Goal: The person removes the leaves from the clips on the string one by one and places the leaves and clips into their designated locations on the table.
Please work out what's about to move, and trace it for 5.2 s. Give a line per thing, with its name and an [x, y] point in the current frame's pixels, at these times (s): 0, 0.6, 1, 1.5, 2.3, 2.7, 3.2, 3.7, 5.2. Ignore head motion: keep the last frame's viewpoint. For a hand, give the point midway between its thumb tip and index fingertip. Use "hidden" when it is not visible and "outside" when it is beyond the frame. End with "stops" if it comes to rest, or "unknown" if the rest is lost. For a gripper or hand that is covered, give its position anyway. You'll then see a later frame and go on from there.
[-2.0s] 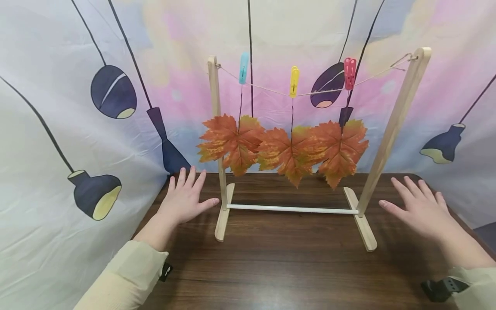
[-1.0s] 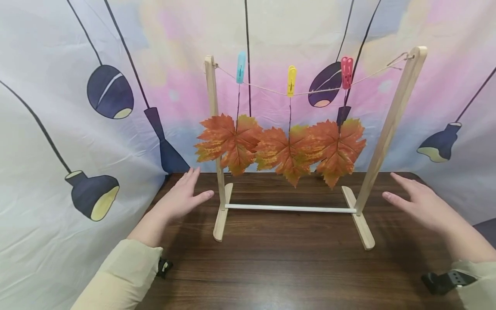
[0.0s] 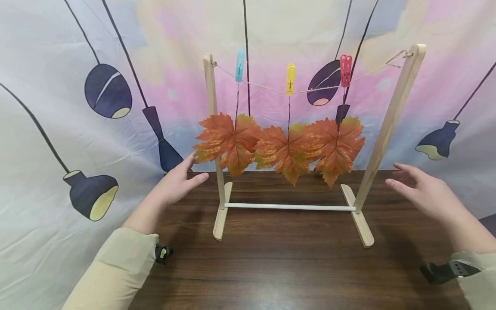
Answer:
left hand: [194, 162] [192, 154] [190, 149] unknown
right hand: [386, 172] [388, 169] [389, 164] [388, 162] [385, 161] [382, 158] [380, 155] [374, 153] [331, 145]

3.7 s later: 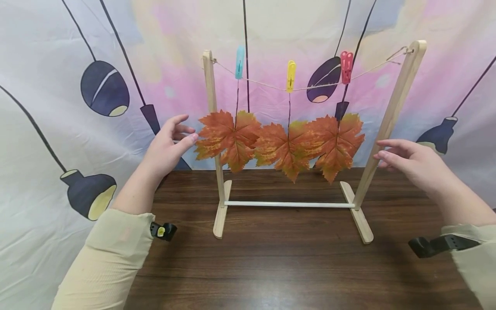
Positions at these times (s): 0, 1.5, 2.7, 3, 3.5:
left hand: [186, 123] [199, 110] [208, 89] [209, 80] [220, 64]
right hand: [374, 150] [332, 143] [302, 129] [290, 126] [273, 122]

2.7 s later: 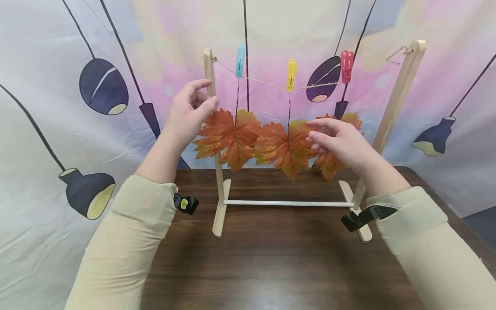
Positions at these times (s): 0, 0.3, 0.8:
left hand: [209, 88] [209, 78] [221, 63]
right hand: [302, 129] [290, 126] [273, 121]

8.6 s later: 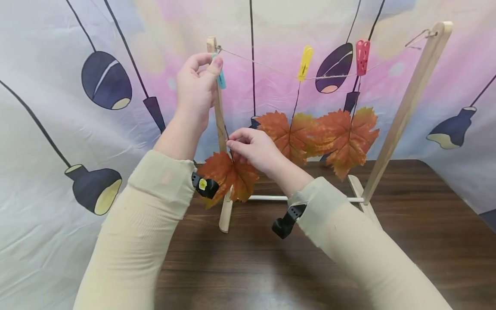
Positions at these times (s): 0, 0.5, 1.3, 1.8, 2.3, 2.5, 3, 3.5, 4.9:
light blue clothespin: [220, 74] [219, 94] [226, 116] [223, 127] [227, 140] [227, 144] [226, 150] [225, 153] [221, 167]
orange maple leaf: [230, 177] [238, 181] [259, 180] [267, 184] [275, 191] [277, 192] [285, 193] [296, 194] [327, 201]
left hand: [213, 57] [214, 80] [223, 105] [219, 117] [223, 131] [222, 135] [222, 142] [219, 144] [214, 160]
right hand: [220, 143] [235, 150] [258, 150] [267, 156] [277, 161] [282, 163] [293, 166] [306, 169] [343, 180]

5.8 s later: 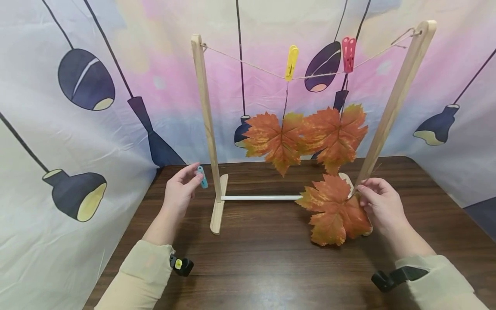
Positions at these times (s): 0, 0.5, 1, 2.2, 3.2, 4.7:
light blue clothespin: [202, 177] [203, 181] [204, 188] [200, 199] [193, 213] [197, 221]
orange maple leaf: [335, 209] [342, 210] [349, 218] [360, 226] [365, 232] [367, 239]
left hand: [194, 170] [194, 175] [194, 182] [188, 195] [182, 210] [185, 221]
right hand: [356, 186] [366, 191] [374, 198] [388, 207] [394, 215] [397, 222]

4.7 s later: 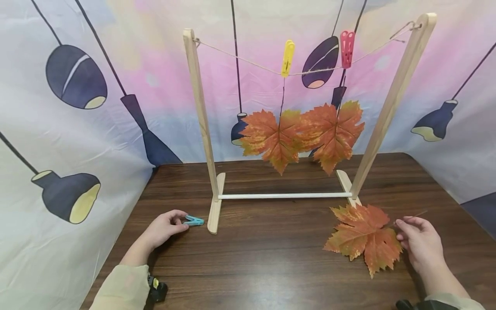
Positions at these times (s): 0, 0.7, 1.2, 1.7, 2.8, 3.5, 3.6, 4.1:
left hand: [181, 221] [181, 222] [180, 223] [181, 223] [175, 211] [180, 199] [180, 196] [183, 188]
right hand: [395, 220] [396, 222] [397, 224] [400, 223] [400, 218] [397, 209] [397, 207] [392, 195]

